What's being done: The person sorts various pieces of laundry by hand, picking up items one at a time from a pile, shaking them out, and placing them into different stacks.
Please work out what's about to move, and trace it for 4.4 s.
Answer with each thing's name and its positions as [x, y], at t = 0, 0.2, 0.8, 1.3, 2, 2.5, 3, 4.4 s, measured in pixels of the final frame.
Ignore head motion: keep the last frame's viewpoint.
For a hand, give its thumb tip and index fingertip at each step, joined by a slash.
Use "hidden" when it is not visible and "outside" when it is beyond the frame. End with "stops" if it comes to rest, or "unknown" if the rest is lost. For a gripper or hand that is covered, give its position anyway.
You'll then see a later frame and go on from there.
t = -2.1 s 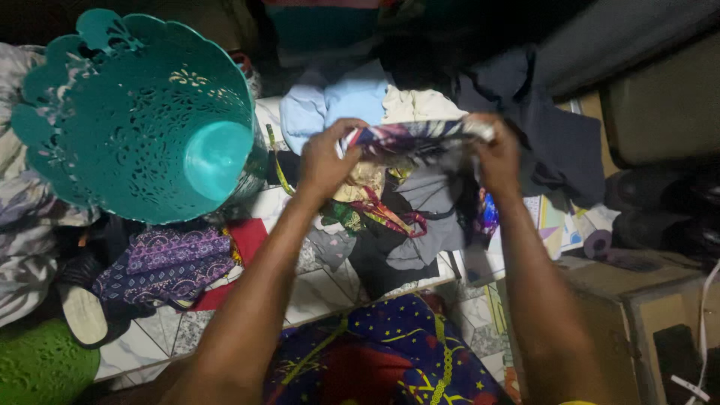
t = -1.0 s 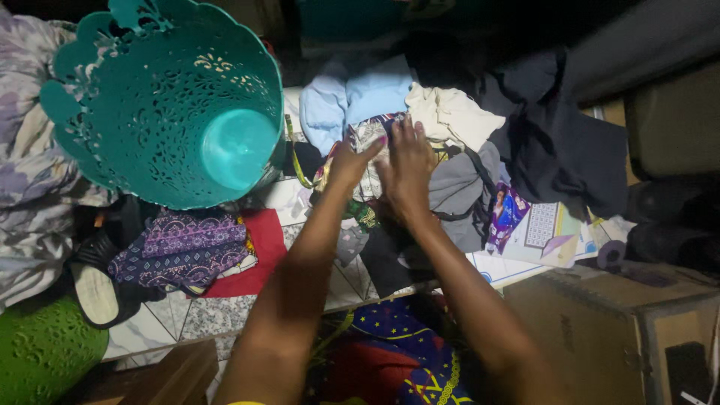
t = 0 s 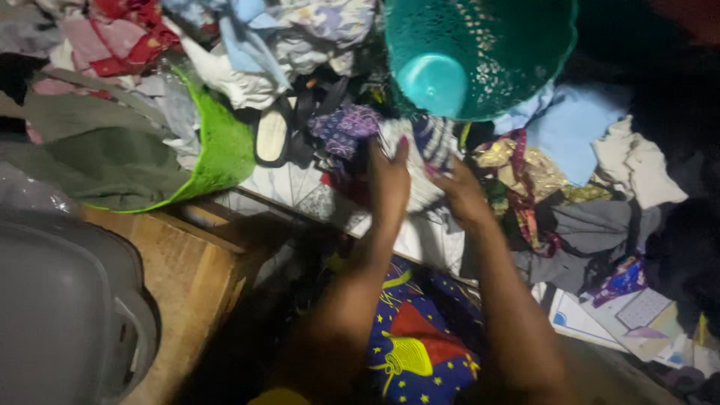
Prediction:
white and navy patterned cloth: [419, 158] [378, 121] [363, 138] stops
plain light blue cloth: [577, 127] [577, 127] [577, 127] [577, 127] [607, 147] [562, 174] [588, 218] [534, 199]
left hand: [405, 139]/[379, 131] [376, 122]/[335, 105] [429, 127]/[408, 101] [520, 190]/[526, 179] [537, 199]/[539, 194] [525, 168]/[547, 173] [563, 255]/[574, 219] [477, 205]/[460, 180]
right hand: [427, 173]/[425, 152] [391, 148]/[395, 130] [414, 158]/[424, 150] [553, 193]/[552, 188] [663, 162]/[671, 171] [539, 213]/[534, 192] [594, 253]/[579, 242] [563, 254]/[593, 238]

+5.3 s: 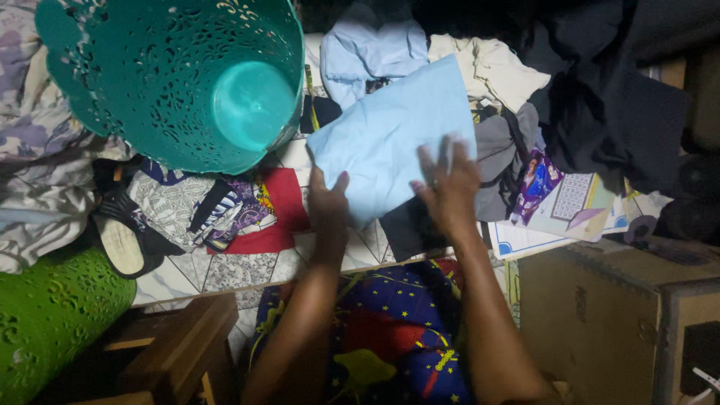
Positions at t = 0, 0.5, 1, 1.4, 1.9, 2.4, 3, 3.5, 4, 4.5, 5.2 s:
plain light blue cloth: [396, 141] [429, 130] [406, 142] [384, 160] [368, 140] [428, 169] [415, 187] [361, 198] [315, 165] [310, 166] [299, 167]
light blue cloth with purple flower: [369, 56] [369, 56] [369, 56] [369, 56] [369, 56] [369, 56] [369, 56] [369, 56] [369, 56] [359, 45] [510, 23]
left hand: [346, 177]/[323, 161] [417, 207]/[400, 170] [376, 183]/[380, 159] [346, 162]/[369, 153] [356, 175]/[348, 156] [407, 198]/[408, 184] [415, 196]/[415, 180] [315, 165]/[309, 142] [290, 157]/[280, 136] [301, 155]/[302, 139] [344, 158]/[353, 146]
right hand: [415, 182]/[428, 145] [421, 171]/[433, 169] [421, 183]/[410, 174] [406, 213]/[401, 203] [403, 186]/[419, 158] [453, 169]/[443, 158] [406, 186]/[436, 139] [372, 200]/[379, 170] [314, 181]/[330, 166] [377, 59]/[393, 26] [573, 65]/[581, 31]

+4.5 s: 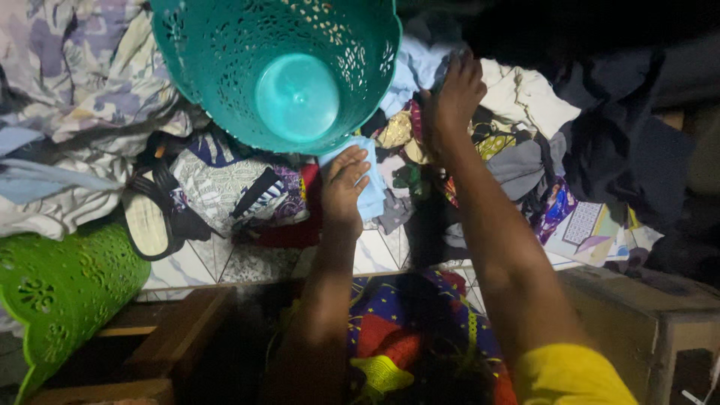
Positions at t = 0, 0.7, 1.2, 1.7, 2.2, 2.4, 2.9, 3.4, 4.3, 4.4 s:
light blue cloth with purple flower: [419, 70] [593, 76] [440, 142] [448, 176] [427, 171] [447, 178] [476, 168] [439, 179] [451, 200] [462, 200]
left hand: [355, 165]/[356, 150] [402, 174]/[405, 163] [400, 184]/[403, 179] [430, 190]/[452, 196] [451, 213]/[432, 173] [465, 230]/[458, 197] [441, 200]/[437, 188] [420, 193]/[439, 187] [397, 178]/[395, 168] [390, 179]/[378, 163]
right hand: [431, 85]/[452, 58] [644, 120]/[654, 92] [442, 232]/[449, 205] [547, 204]/[536, 192] [508, 198]/[510, 178] [488, 198]/[479, 185] [550, 213]/[539, 203] [522, 208]/[511, 195] [527, 197]/[518, 182] [529, 197]/[529, 180]

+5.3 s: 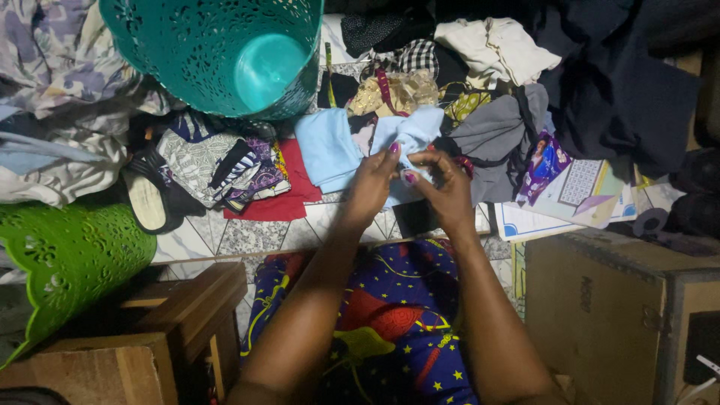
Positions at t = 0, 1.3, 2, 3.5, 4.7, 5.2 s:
light blue cloth with purple flower: [405, 141] [409, 140] [408, 141] [412, 141] [436, 121] [446, 120]
left hand: [395, 147]/[414, 164] [407, 166]/[410, 163] [410, 174]/[412, 168] [408, 164]/[408, 159] [357, 135]/[359, 129] [414, 164]/[405, 129]
right hand: [412, 175]/[413, 162] [416, 178]/[417, 169] [427, 169]/[426, 161] [413, 186]/[413, 176] [447, 166]/[455, 149] [420, 165]/[438, 151]

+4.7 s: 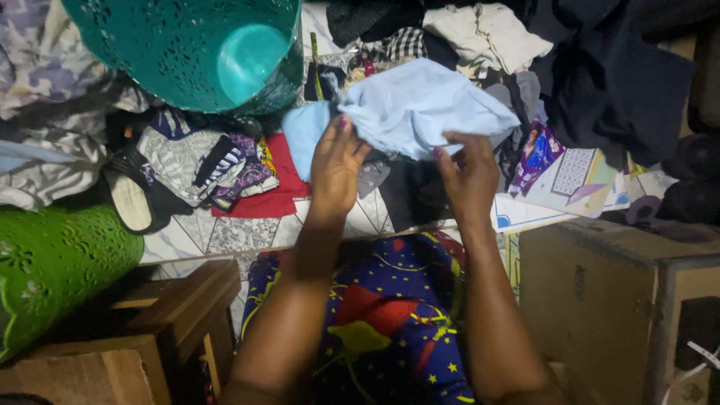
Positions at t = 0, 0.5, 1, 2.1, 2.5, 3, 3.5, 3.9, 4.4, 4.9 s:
light blue cloth with purple flower: [425, 109] [435, 108] [432, 107] [504, 57] outside [571, 18] [651, 57] [647, 68] [562, 50] [520, 50]
left hand: [345, 126]/[347, 120] [404, 155]/[394, 119] [402, 148]/[396, 123] outside outside [341, 61]/[332, 35] [442, 74]/[440, 36] outside outside outside
right hand: [438, 156]/[446, 137] [410, 156]/[427, 141] [425, 153]/[428, 149] outside outside outside outside outside outside [705, 76]/[714, 62]

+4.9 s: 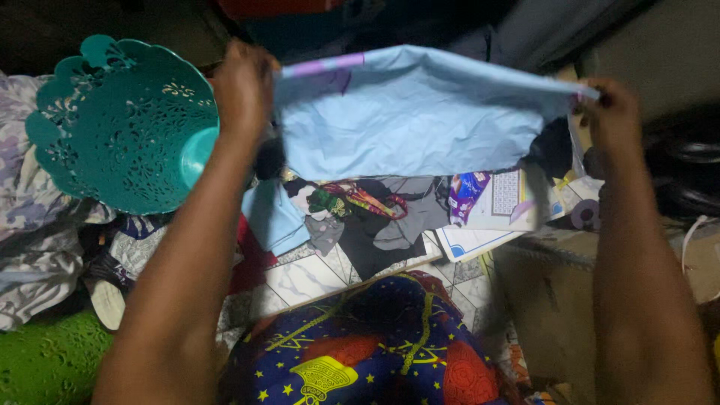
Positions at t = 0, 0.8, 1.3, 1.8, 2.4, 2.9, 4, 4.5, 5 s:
light blue cloth with purple flower: [416, 115] [409, 162] [408, 144] [448, 124] [379, 133] [384, 139] [373, 135] [298, 189] [274, 198]
left hand: [270, 72]/[267, 67] [319, 149]/[333, 120] [299, 115]/[308, 108] [325, 154]/[335, 145] [357, 211]/[346, 192] [342, 199]/[336, 187] [328, 191]/[328, 182] [353, 220]/[359, 184] [317, 190]/[313, 180]
right hand: [576, 102]/[578, 91] [492, 160]/[497, 118] [519, 135]/[512, 116] [575, 150]/[595, 123] [404, 136]/[390, 118] [430, 141]/[449, 130] [383, 136]/[407, 123] [320, 166]/[329, 142] [257, 225]/[261, 191]

